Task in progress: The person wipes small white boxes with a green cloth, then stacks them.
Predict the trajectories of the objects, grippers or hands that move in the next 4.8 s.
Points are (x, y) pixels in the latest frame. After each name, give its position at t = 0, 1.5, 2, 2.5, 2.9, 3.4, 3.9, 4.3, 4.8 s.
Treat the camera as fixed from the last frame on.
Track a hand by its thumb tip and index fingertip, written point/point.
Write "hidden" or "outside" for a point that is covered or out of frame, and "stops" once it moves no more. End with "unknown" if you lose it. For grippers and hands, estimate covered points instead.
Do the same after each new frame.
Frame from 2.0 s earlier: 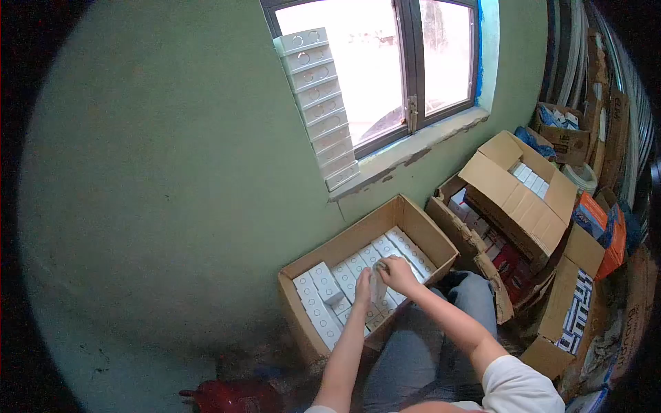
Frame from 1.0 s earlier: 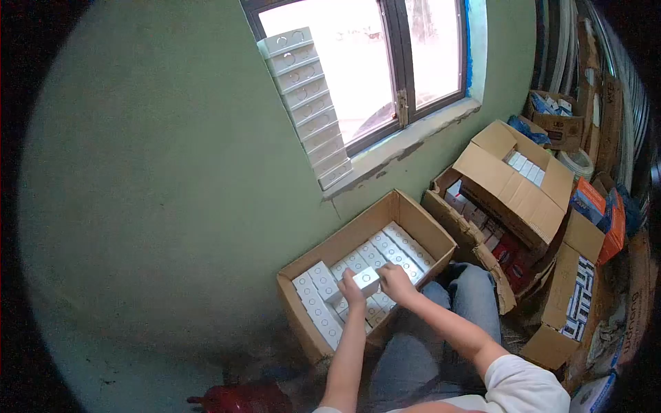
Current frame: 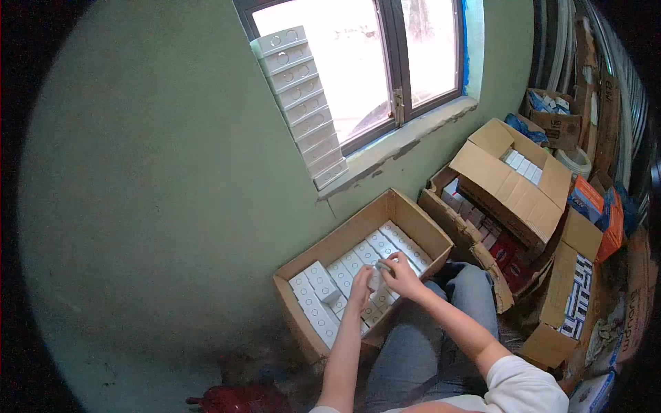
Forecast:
small white plastic box: (375, 278) (367, 276) (370, 273) (364, 280) (365, 269) (360, 271) (358, 271) (363, 271) (364, 272)
green cloth: (383, 266) (377, 263) (374, 260) (358, 277) (358, 276) (355, 281) (365, 282) (370, 276) (366, 282)
left hand: (368, 266)/(376, 270) (347, 267)/(358, 276) (354, 260)/(369, 260) (349, 264)/(368, 265) (342, 267)/(355, 264) (341, 270)/(356, 265) (338, 271)/(351, 266) (343, 269)/(354, 265) (344, 270)/(355, 264)
right hand: (383, 271)/(382, 261) (379, 266)/(378, 261) (375, 267)/(373, 251) (364, 283)/(361, 271) (368, 285)/(361, 273) (363, 290)/(359, 280) (370, 289)/(367, 281) (374, 281)/(373, 270) (373, 288)/(368, 279)

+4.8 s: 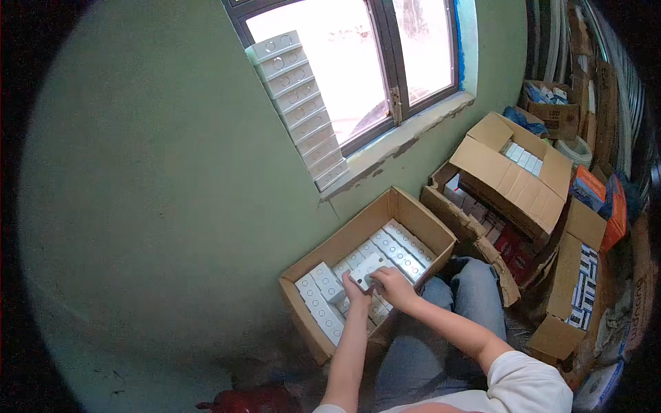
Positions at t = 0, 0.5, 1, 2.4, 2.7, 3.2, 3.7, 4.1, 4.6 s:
green cloth: (371, 281) (368, 281) (373, 268) (383, 254) (372, 268) (363, 276) (378, 265) (381, 261) (383, 258)
right hand: (378, 286)/(373, 277) (377, 288)/(372, 280) (378, 279)/(374, 272) (387, 263)/(385, 253) (379, 279)/(376, 267) (369, 284)/(366, 274) (383, 276)/(381, 264) (386, 272)/(385, 262) (387, 269)/(386, 258)

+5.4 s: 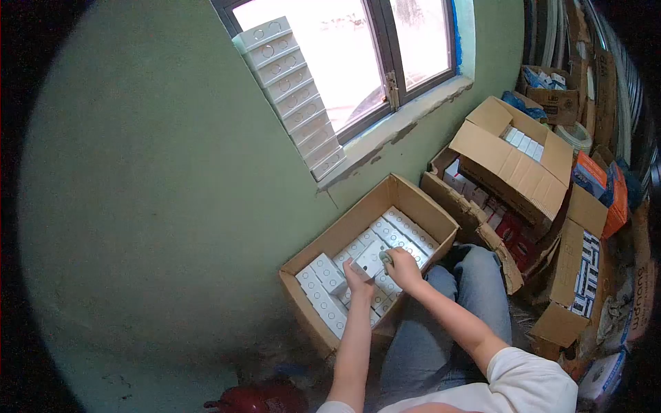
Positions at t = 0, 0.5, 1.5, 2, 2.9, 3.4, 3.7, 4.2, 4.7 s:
small white plastic box: (372, 259) (365, 261) (369, 266) (366, 266) (380, 257) (380, 243) (371, 248) stops
green cloth: (385, 256) (383, 251) (379, 250) (371, 246) (395, 248) (399, 238) (393, 241) (387, 253) (382, 256)
left hand: (348, 260)/(361, 253) (345, 262)/(358, 253) (353, 262)/(365, 255) (348, 263)/(363, 255) (381, 261)/(377, 270) (360, 253)/(374, 250) (357, 254)/(362, 248) (369, 257)/(364, 250) (365, 256)/(360, 251)
right hand: (387, 262)/(386, 255) (389, 257)/(385, 247) (382, 260)/(380, 252) (376, 253)/(373, 248) (383, 245)/(387, 256) (391, 237)/(391, 236) (388, 245)/(392, 236) (388, 262)/(386, 256) (388, 263)/(385, 257)

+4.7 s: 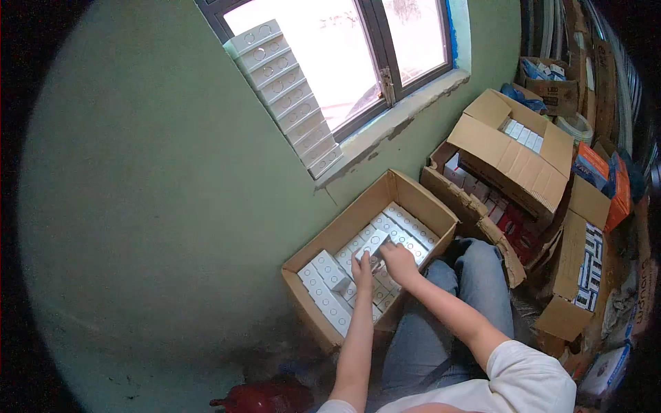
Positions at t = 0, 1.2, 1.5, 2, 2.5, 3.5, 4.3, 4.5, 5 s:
small white plastic box: (372, 248) (368, 248) (376, 251) (375, 248) (381, 248) (388, 254) (387, 247) (386, 246) (379, 255)
green cloth: (381, 252) (382, 257) (383, 250) (385, 252) (382, 256) (381, 258) (390, 243) (396, 236) (386, 257)
left hand: (365, 252)/(360, 247) (354, 250)/(360, 246) (359, 249)/(365, 247) (365, 252)/(370, 249) (362, 250)/(373, 246) (369, 253)/(381, 253) (373, 251)/(379, 247) (381, 254)/(383, 248) (380, 263)/(376, 251)
right hand: (387, 258)/(384, 253) (378, 265)/(382, 254) (382, 259)/(382, 247) (391, 257)/(386, 247) (379, 260)/(376, 250) (379, 265)/(385, 251) (382, 248)/(391, 240) (387, 238)/(396, 230) (383, 265)/(383, 254)

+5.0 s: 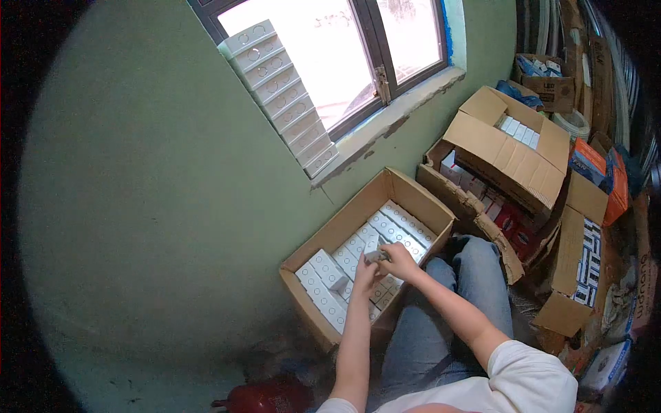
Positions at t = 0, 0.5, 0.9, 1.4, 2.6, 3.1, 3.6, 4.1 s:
small white plastic box: (376, 253) (377, 251) (361, 252) (373, 228) (365, 234) (371, 237) (374, 242) (354, 223)
green cloth: (383, 255) (373, 256) (377, 249) (381, 235) (374, 243) (372, 246) (372, 251) (376, 252)
left hand: (378, 261)/(374, 249) (366, 249)/(361, 241) (354, 249)/(347, 244) (367, 230)/(357, 223) (355, 245)/(353, 237) (360, 245)/(363, 238) (360, 248)/(364, 241) (346, 228)/(347, 224)
right hand: (381, 263)/(380, 252) (378, 267)/(370, 261) (381, 255)/(376, 242) (383, 242)/(377, 231) (369, 251)/(369, 242) (372, 253)/(369, 241) (374, 258)/(373, 246) (373, 259)/(378, 246)

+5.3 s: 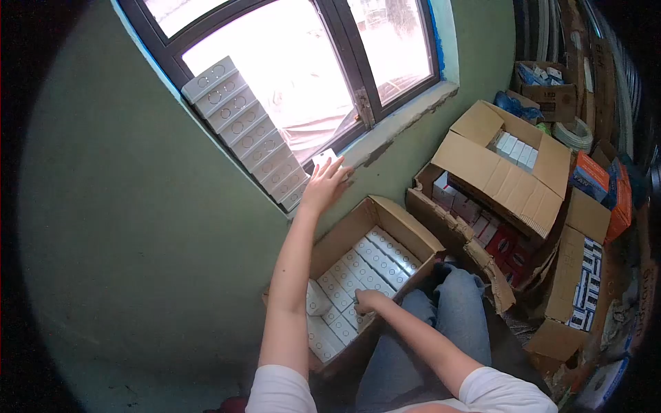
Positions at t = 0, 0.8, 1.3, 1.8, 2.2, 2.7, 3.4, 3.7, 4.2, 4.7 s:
green cloth: (357, 301) (358, 303) (360, 303) (359, 298) (358, 290) (357, 279) (349, 279) (350, 276) (337, 286) (342, 282)
small white plastic box: (317, 300) (317, 300) (317, 300) (317, 300) (318, 300) (321, 299) (345, 287) (343, 288) (341, 280) (343, 276)
left hand: (344, 183)/(348, 169) (340, 181)/(337, 176) (347, 196)/(338, 191) (328, 299)/(310, 283) (326, 311)/(305, 288) (322, 302)/(305, 291) (330, 279)/(337, 276) (320, 285)/(330, 283) (321, 274)/(332, 274) (326, 277)/(335, 276)
right hand: (359, 307)/(360, 296) (361, 308)/(360, 298) (362, 307)/(362, 297) (363, 299)/(361, 289) (364, 295)/(357, 291) (355, 284)/(355, 278) (348, 288)/(351, 268) (351, 286)/(348, 272) (342, 292)/(336, 280) (346, 289)/(343, 278)

